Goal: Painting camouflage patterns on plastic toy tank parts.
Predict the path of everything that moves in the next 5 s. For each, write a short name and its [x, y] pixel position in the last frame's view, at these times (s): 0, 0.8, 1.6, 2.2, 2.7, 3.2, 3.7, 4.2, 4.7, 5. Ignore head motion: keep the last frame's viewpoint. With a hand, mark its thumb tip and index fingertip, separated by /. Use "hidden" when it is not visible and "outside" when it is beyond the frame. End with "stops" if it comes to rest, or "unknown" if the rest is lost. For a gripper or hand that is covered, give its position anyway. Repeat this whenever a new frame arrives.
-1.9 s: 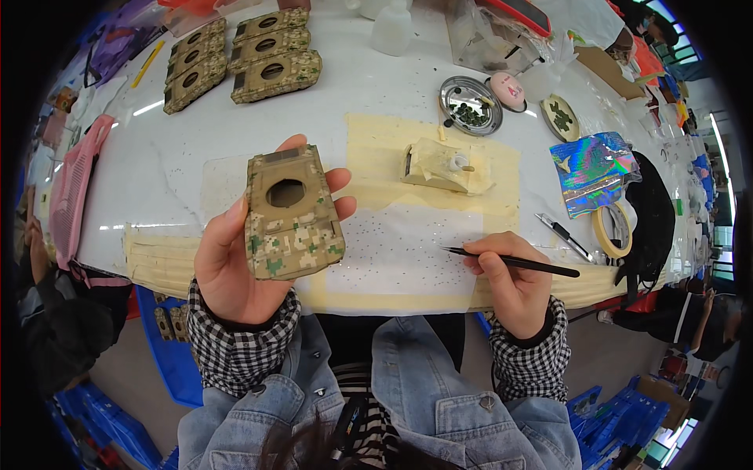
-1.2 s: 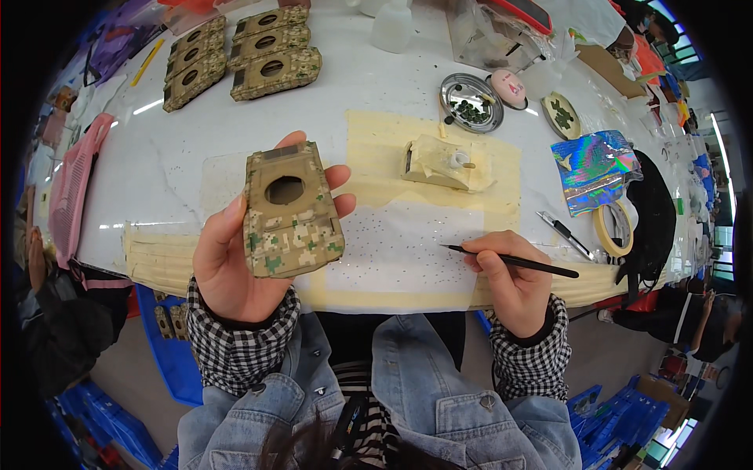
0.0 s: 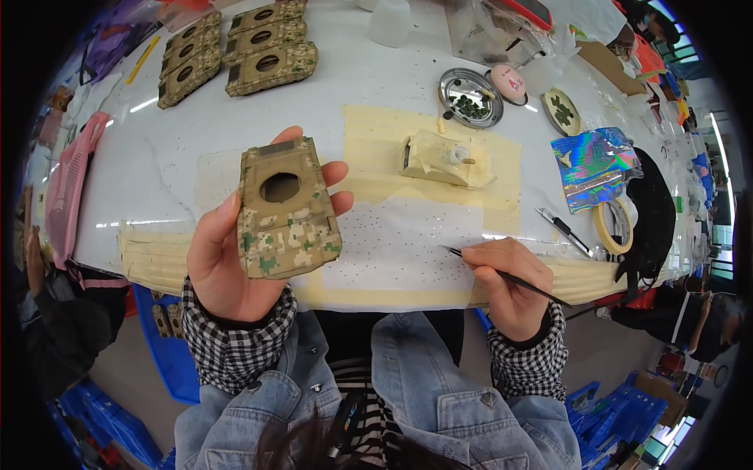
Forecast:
black tweezers: [506, 275] [506, 275] [510, 251] stops
right hand: [471, 269]/[471, 254] [471, 267]/[471, 255] [481, 250]/[471, 244] [480, 250]/[470, 244] [479, 253]/[472, 245] stops

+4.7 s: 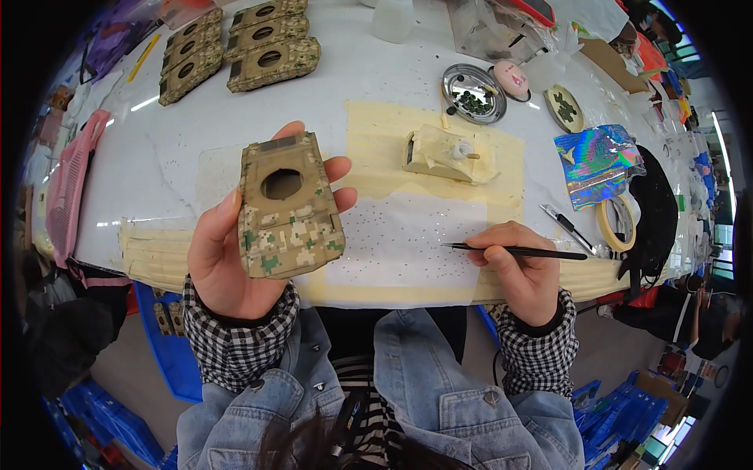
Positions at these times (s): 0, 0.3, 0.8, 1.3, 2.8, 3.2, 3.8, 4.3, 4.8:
camouflage toy tank hull: [290, 207] [290, 206] [292, 206] [325, 200] [313, 211] [313, 215] [316, 209] [362, 252] [363, 259]
black tweezers: [515, 250] [515, 251] [513, 252] [517, 250] [495, 302] [495, 300] [527, 259] [549, 260] [428, 362]
right hand: [482, 250]/[474, 242] [482, 253]/[474, 244] [480, 254]/[474, 245] [486, 247]/[476, 241] [458, 292]/[463, 265] [458, 294]/[462, 266] [496, 256]/[489, 243] [525, 254]/[505, 237] [396, 331]/[401, 307]

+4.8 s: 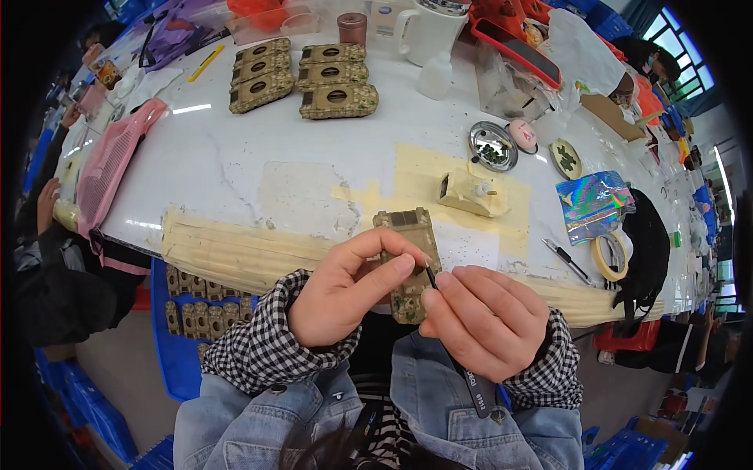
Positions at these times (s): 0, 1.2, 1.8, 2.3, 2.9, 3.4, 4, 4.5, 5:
camouflage toy tank hull: [408, 261] [410, 270] [412, 272] [412, 270] [401, 221] [397, 210] stops
black tweezers: [456, 341] [517, 263] [514, 258] [513, 253] [543, 257] [511, 218] [499, 227] stops
left hand: [404, 261]/[419, 262] [410, 268]/[416, 272] [413, 268]/[417, 276] [415, 264]/[420, 269] [376, 203]/[391, 160] [360, 172]/[386, 154] stops
right hand: [432, 316]/[439, 293] [490, 262]/[467, 256] [487, 257]/[464, 255] [487, 252]/[464, 250] [509, 260]/[490, 240] [453, 227]/[441, 210] [432, 238]/[427, 215] stops

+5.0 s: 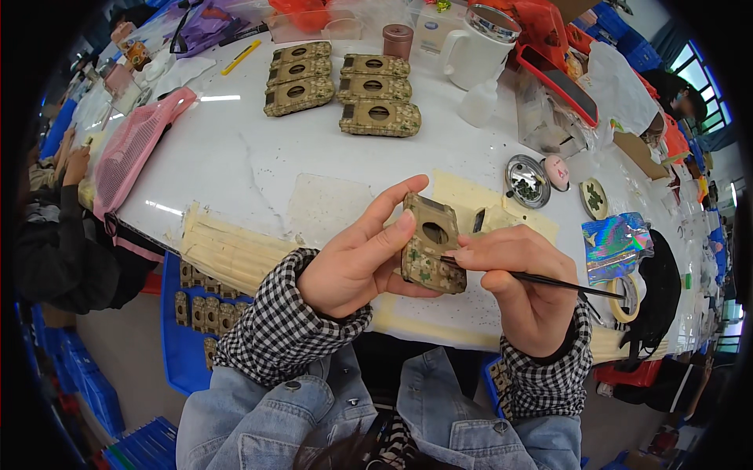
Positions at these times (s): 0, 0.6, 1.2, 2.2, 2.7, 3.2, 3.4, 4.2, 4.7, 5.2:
camouflage toy tank hull: [433, 244] [432, 243] [432, 242] [429, 240] [427, 238] [418, 234] [420, 234] [429, 241] stops
black tweezers: [529, 277] [528, 284] [526, 290] [528, 284] [570, 271] [560, 270] [549, 267] [532, 266] stops
small glue applicator stick: [525, 234] [525, 234] [525, 234] [525, 234] [525, 234] [525, 234] [526, 232] [486, 243] stops
right hand: [467, 284]/[465, 257] [463, 289]/[464, 259] [461, 297]/[462, 262] [465, 291]/[467, 256] [544, 276]/[533, 236] [540, 245]/[553, 229] [529, 241]/[540, 228] [486, 244]/[491, 234] [483, 243]/[487, 234] [493, 241]/[497, 231]

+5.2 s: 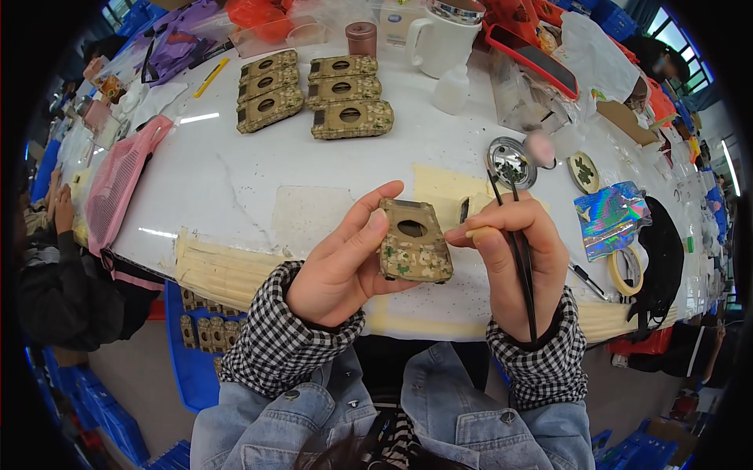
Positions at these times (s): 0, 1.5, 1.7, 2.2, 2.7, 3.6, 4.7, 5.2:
camouflage toy tank hull: [414, 241] [372, 231] [371, 230] [369, 231] [369, 232] hidden [410, 239] [411, 238]
black tweezers: [519, 255] [556, 289] [552, 290] [554, 290] [554, 291] [556, 288] [526, 250] [522, 251]
small glue applicator stick: [468, 234] [511, 218] stops
left hand: [372, 204]/[400, 189] [327, 195]/[381, 178] stops
right hand: [476, 232]/[479, 222] [533, 289]/[531, 285] [527, 291]/[525, 286] [530, 291]/[527, 286] [528, 290]/[525, 287] [533, 286]/[529, 284] [472, 256]/[467, 239] [467, 258]/[462, 241]

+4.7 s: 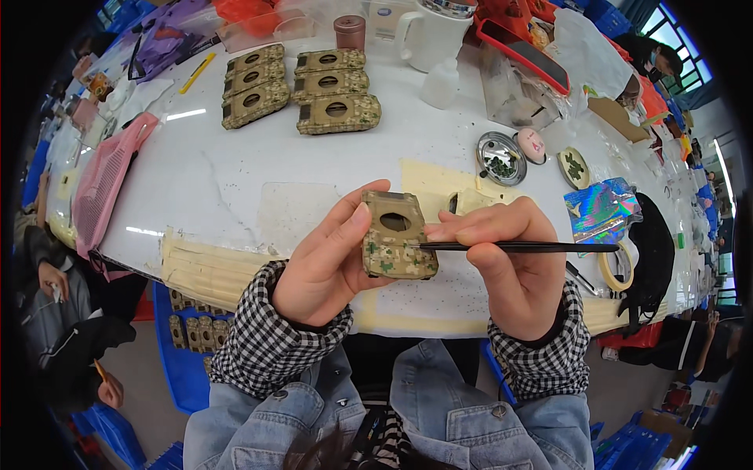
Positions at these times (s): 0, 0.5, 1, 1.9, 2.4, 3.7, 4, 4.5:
black tweezers: [518, 247] [513, 247] [513, 249] [512, 250] [512, 250] [551, 248] [535, 247] [530, 252]
small glue applicator stick: [501, 214] [501, 214] [501, 214] [501, 214] [501, 214] [501, 214] [503, 213] [483, 234]
right hand: [462, 253]/[456, 235] [456, 255]/[452, 238] [455, 256]/[452, 237] [456, 259]/[454, 240] [456, 257]/[455, 240] [527, 223]/[535, 206] [512, 220]/[521, 208] [485, 236]/[491, 218]

